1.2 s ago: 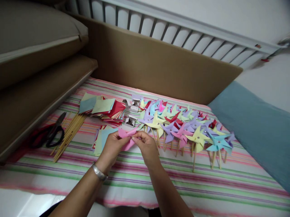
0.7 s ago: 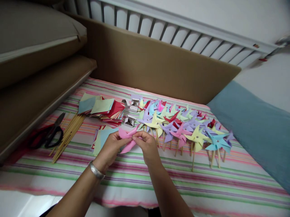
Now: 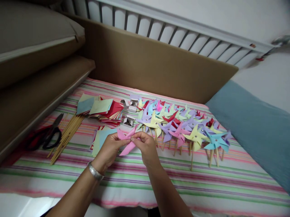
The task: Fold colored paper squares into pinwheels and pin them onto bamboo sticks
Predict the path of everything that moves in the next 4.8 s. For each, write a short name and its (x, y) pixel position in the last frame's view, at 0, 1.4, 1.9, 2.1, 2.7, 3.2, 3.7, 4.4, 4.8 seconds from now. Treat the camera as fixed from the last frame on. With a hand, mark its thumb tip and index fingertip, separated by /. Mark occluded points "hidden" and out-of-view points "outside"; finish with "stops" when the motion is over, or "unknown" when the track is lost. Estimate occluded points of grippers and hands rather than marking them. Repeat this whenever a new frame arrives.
pink paper pinwheel: (127, 139) (115, 154) (103, 150) (87, 140) (99, 136) (132, 144) (141, 146) stops
bamboo stick: hidden hidden hidden hidden (125, 138) (138, 136) (138, 136) (136, 137) (135, 137)
left hand: (133, 139)/(132, 136) (115, 156)/(118, 152) (102, 150)/(106, 146) (87, 137)/(90, 133) (101, 135)/(98, 137) (131, 144)/(129, 144) (137, 144)/(137, 145) (134, 141)/(136, 141) (132, 139)/(135, 140)

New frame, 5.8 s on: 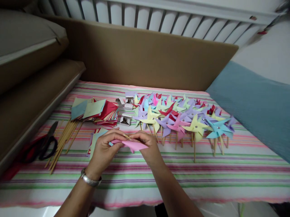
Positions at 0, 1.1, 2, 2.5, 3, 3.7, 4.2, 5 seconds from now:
pink paper pinwheel: (133, 145) (131, 145) (130, 145) (119, 138) (120, 142) (220, 129) (213, 126) (212, 128)
bamboo stick: (128, 138) (127, 138) (125, 138) (130, 141) (131, 153) (213, 148) (216, 145) (208, 148)
right hand: (130, 140)/(128, 138) (129, 142)/(127, 139) (130, 143)/(126, 140) (129, 143)/(124, 137) (132, 159)/(132, 157) (209, 153)/(206, 153) (213, 146)/(214, 143) (126, 144)/(123, 140)

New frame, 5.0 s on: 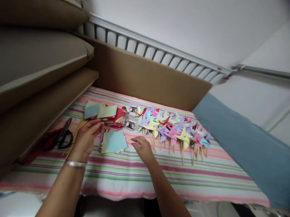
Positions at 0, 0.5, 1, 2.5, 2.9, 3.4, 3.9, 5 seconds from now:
light blue paper square: (116, 142) (116, 142) (120, 139) (128, 136) (127, 138) (125, 137) (123, 136) (120, 135)
left hand: (102, 124)/(100, 121) (117, 131)/(115, 128) (117, 130)/(114, 129) (125, 131)/(126, 130) (128, 132)/(128, 131) (125, 132)/(124, 130) (124, 131)/(123, 129) (123, 133)/(123, 132)
right hand: (133, 144)/(131, 140) (129, 145)/(122, 142) (131, 138)/(127, 138) (138, 135)/(139, 129) (136, 135)/(136, 129) (141, 133)/(138, 129) (137, 134)/(135, 131) (129, 142)/(126, 142)

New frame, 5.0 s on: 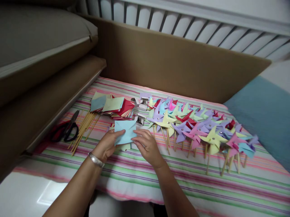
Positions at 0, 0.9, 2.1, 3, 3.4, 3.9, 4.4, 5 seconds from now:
light blue paper square: (126, 131) (131, 134) (134, 139) (140, 135) (138, 135) (128, 129) (133, 131) (136, 134)
left hand: (127, 130)/(129, 128) (132, 136)/(131, 136) (133, 143)/(134, 138) (143, 136)/(141, 134) (140, 136)/(139, 135) (130, 129)/(128, 128) (134, 133)/(133, 135) (139, 137)/(138, 138)
right hand: (136, 141)/(131, 140) (134, 140)/(134, 141) (138, 141)/(140, 127) (142, 135)/(145, 125) (140, 136)/(143, 127) (143, 141)/(137, 134) (139, 140)/(137, 140) (139, 139)/(139, 140)

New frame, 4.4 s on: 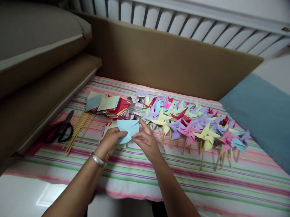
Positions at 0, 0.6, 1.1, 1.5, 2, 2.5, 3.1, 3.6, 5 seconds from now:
light blue paper square: (128, 130) (132, 133) (132, 133) (137, 141) (142, 142) (138, 135) (125, 129) (125, 129) (133, 134)
left hand: (129, 132)/(128, 133) (134, 136)/(133, 137) (134, 137)/(133, 136) (136, 144)/(136, 146) (139, 144)/(138, 141) (140, 134)/(140, 133) (125, 128)/(123, 126) (126, 129)/(124, 127) (137, 136)/(136, 136)
right hand: (134, 139)/(133, 138) (134, 137)/(134, 138) (135, 137)/(135, 137) (140, 141)/(141, 122) (141, 142)/(140, 124) (139, 132)/(147, 120) (138, 138)/(135, 127) (139, 139)/(132, 137) (137, 137)/(137, 137)

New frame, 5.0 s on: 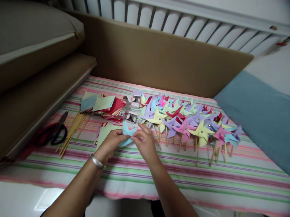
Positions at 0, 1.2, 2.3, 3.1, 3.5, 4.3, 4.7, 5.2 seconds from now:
light blue paper square: (128, 133) (135, 135) (120, 127) (121, 129) (122, 130) (122, 130) (128, 133) (129, 134)
left hand: (132, 136)/(131, 135) (136, 135)/(136, 133) (121, 127)/(119, 126) (124, 129)/(121, 128) (124, 130)/(122, 130) (125, 131)/(124, 130) (131, 137)/(130, 135) (131, 137)/(130, 136)
right hand: (132, 136)/(133, 136) (136, 134)/(139, 129) (132, 142)/(127, 132) (132, 139)/(128, 136) (132, 139)/(128, 137) (131, 140)/(127, 138) (133, 137)/(132, 138) (132, 137)/(132, 137)

